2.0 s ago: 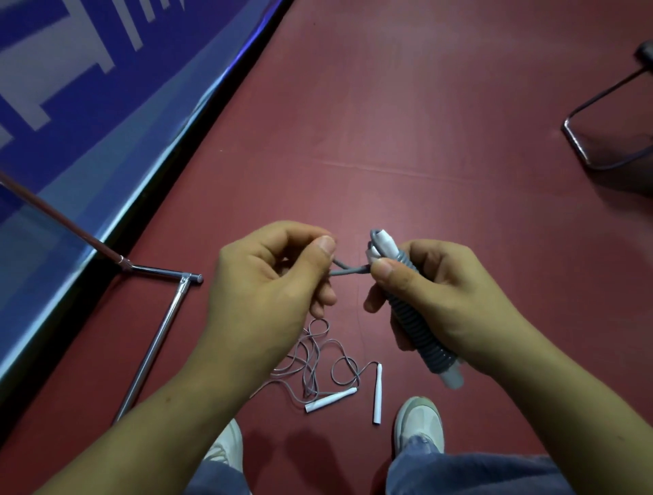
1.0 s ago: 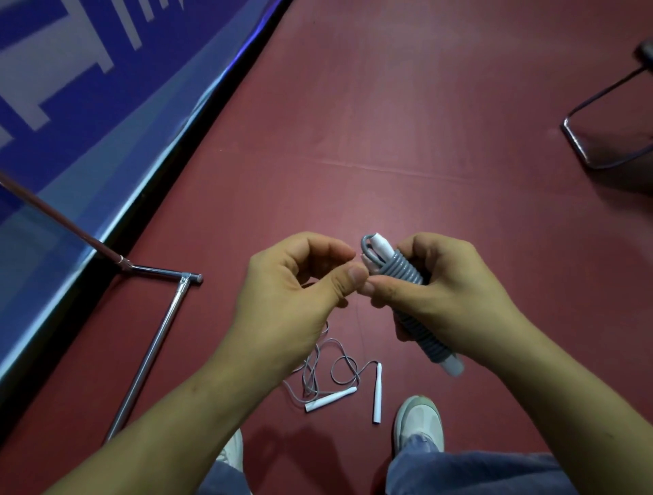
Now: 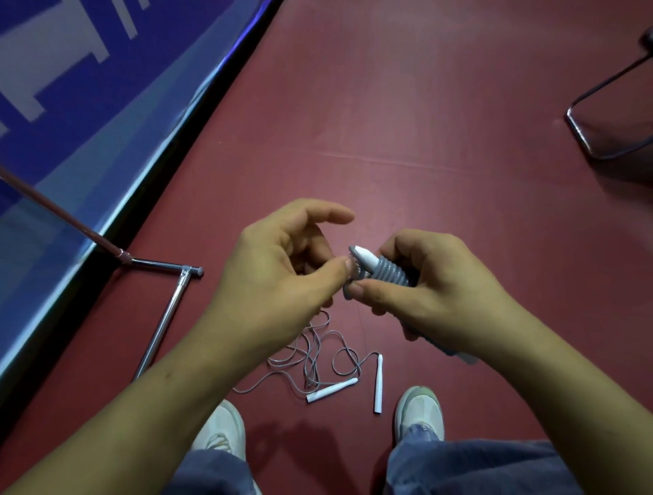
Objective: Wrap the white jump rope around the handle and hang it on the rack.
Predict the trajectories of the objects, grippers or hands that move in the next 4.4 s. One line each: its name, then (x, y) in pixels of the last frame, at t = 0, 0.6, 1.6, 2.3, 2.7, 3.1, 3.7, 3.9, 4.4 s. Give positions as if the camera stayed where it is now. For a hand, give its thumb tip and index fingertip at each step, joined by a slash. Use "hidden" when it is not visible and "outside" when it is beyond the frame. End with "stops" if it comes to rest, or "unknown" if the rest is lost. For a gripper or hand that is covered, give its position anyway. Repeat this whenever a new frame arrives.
white-handled jump rope with gray cord: (400, 291) (416, 306) (399, 287) (385, 276) (393, 278) (399, 290) (402, 288) (401, 298) (397, 305)
left hand: (347, 259)/(354, 222) (359, 267)/(360, 263) (372, 282)/(362, 262) (353, 258)/(358, 253) (341, 232)/(345, 236) (313, 228)/(327, 231) (330, 240)/(336, 234) (335, 262)/(349, 221) (348, 260)/(350, 230)
right hand: (348, 287)/(378, 277) (355, 299)/(381, 288) (351, 297)/(385, 287) (341, 284)/(374, 260) (342, 285)/(374, 265) (346, 273)/(370, 265) (350, 276)/(356, 249) (348, 278)/(346, 256) (350, 268)/(363, 257)

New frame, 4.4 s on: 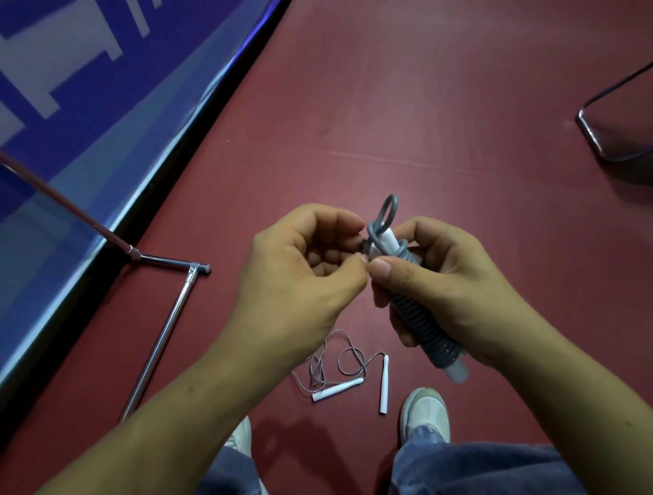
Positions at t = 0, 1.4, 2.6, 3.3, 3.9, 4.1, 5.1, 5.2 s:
white-handled jump rope with gray cord: (413, 305) (420, 301) (428, 316) (437, 325) (419, 311) (419, 309) (437, 329) (441, 332)
left hand: (363, 260)/(366, 229) (390, 255)/(374, 241) (373, 257)/(373, 256) (383, 253)/(388, 267) (370, 247)/(367, 253) (364, 253)/(362, 262) (370, 291)/(385, 245) (373, 298)/(391, 249)
right hand: (367, 268)/(378, 257) (391, 261)/(391, 252) (405, 260)/(369, 279) (400, 255)/(369, 288) (393, 243)/(371, 258) (382, 250)/(374, 265) (378, 287)/(384, 294) (372, 293)/(381, 299)

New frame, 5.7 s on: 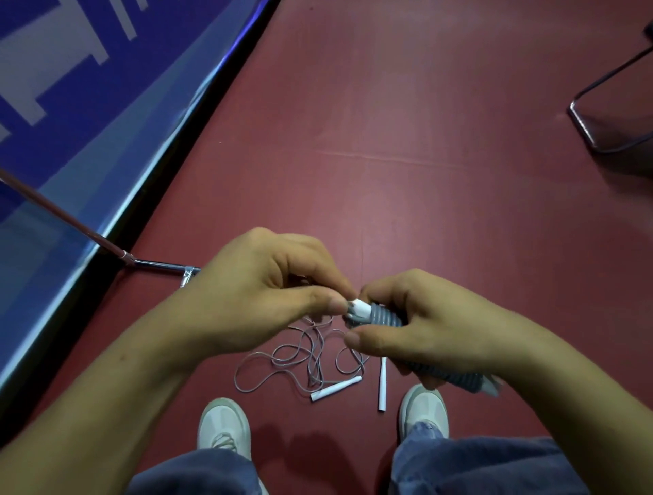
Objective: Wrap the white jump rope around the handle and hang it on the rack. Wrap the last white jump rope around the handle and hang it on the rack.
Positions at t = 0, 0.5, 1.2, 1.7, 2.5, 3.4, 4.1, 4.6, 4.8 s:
white-handled jump rope with gray cord: (413, 345) (423, 325) (376, 294) (355, 308) hidden hidden outside hidden hidden
left hand: (349, 303)/(358, 295) (354, 264)/(356, 275) (362, 305)/(343, 325) (347, 279)/(344, 292) unknown
right hand: (340, 335)/(364, 334) (349, 289)/(377, 300) (360, 308)/(370, 305) (332, 317)/(354, 318) unknown

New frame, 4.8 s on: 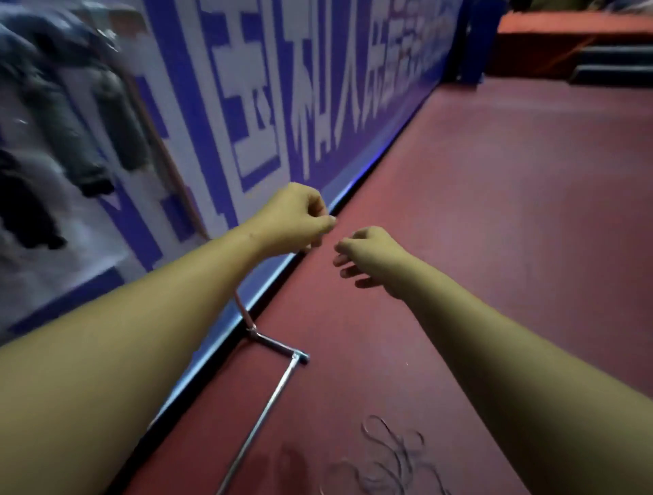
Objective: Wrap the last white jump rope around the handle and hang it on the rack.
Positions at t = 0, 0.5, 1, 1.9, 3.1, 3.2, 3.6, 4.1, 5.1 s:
white-handled jump rope with gray cord: (391, 466) (391, 466) outside (512, 416) (554, 426) (563, 426) (607, 435) (604, 427) (632, 435)
left hand: (332, 224)/(319, 232) (428, 465)/(421, 469) outside (470, 392)/(482, 387) (483, 395)/(490, 419) (499, 412)/(500, 427) (556, 459)/(543, 452) (534, 432)/(524, 458) (546, 431)/(539, 465)
right hand: (338, 250)/(337, 256) (470, 485)/(477, 492) outside (464, 382)/(461, 386) (498, 374)/(501, 393) (494, 372)/(501, 391) (518, 365)/(528, 381) (516, 364)/(522, 365) (542, 379)/(552, 368)

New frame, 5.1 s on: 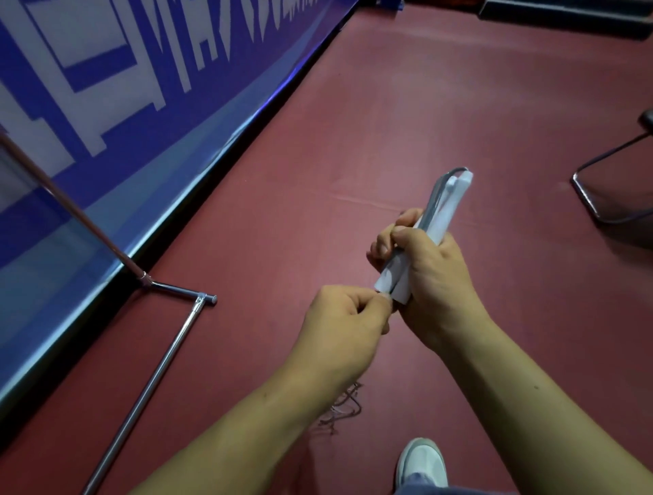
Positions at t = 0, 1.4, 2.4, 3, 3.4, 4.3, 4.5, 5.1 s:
white-handled jump rope with gray cord: (423, 237) (375, 261) (326, 306) (347, 323) (344, 311) (325, 305) (357, 269) (319, 312)
left hand: (389, 293)/(383, 328) (340, 301)/(320, 290) (284, 220)/(323, 291) (346, 287)/(329, 310) (332, 269)/(320, 291) (316, 262)/(304, 279) (318, 273)/(311, 293) (303, 343)/(300, 354)
right hand: (390, 242)/(398, 228) (340, 267)/(319, 238) (323, 272)/(306, 323) (331, 270)/(323, 337) (344, 299)/(318, 324) (318, 346)/(342, 350) (334, 303)/(356, 310) (309, 368)/(321, 363)

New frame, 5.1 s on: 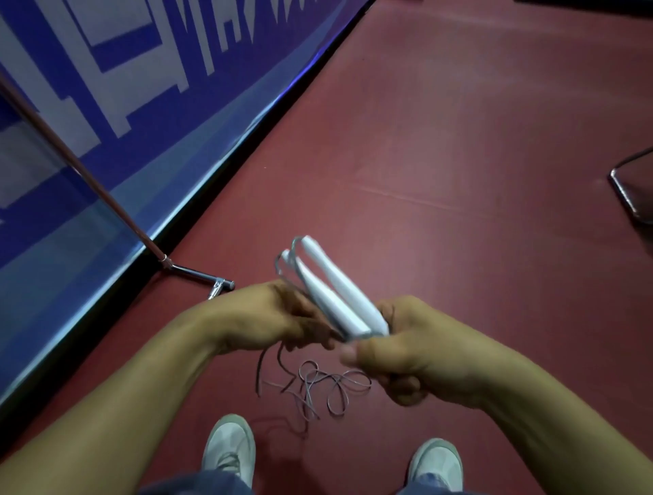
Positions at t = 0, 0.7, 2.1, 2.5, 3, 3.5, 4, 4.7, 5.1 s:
white-handled jump rope with gray cord: (347, 304) (336, 380) (378, 288) (376, 278) (388, 263) (386, 257) (368, 257) (372, 236) (368, 235)
left hand: (326, 335)/(324, 346) (331, 343)/(316, 338) (392, 332)/(382, 340) (390, 326)/(383, 336) (370, 296)/(357, 318) (383, 290)/(373, 245) (380, 276)/(381, 282) (378, 262)/(383, 252) (379, 263)/(389, 231)
right hand: (337, 362)/(349, 358) (352, 391)/(367, 381) (378, 313)/(403, 307) (375, 311)/(391, 302) (362, 318)/(376, 312) (375, 321)/(378, 304) (363, 301)/(370, 309) (403, 232)/(365, 279) unknown

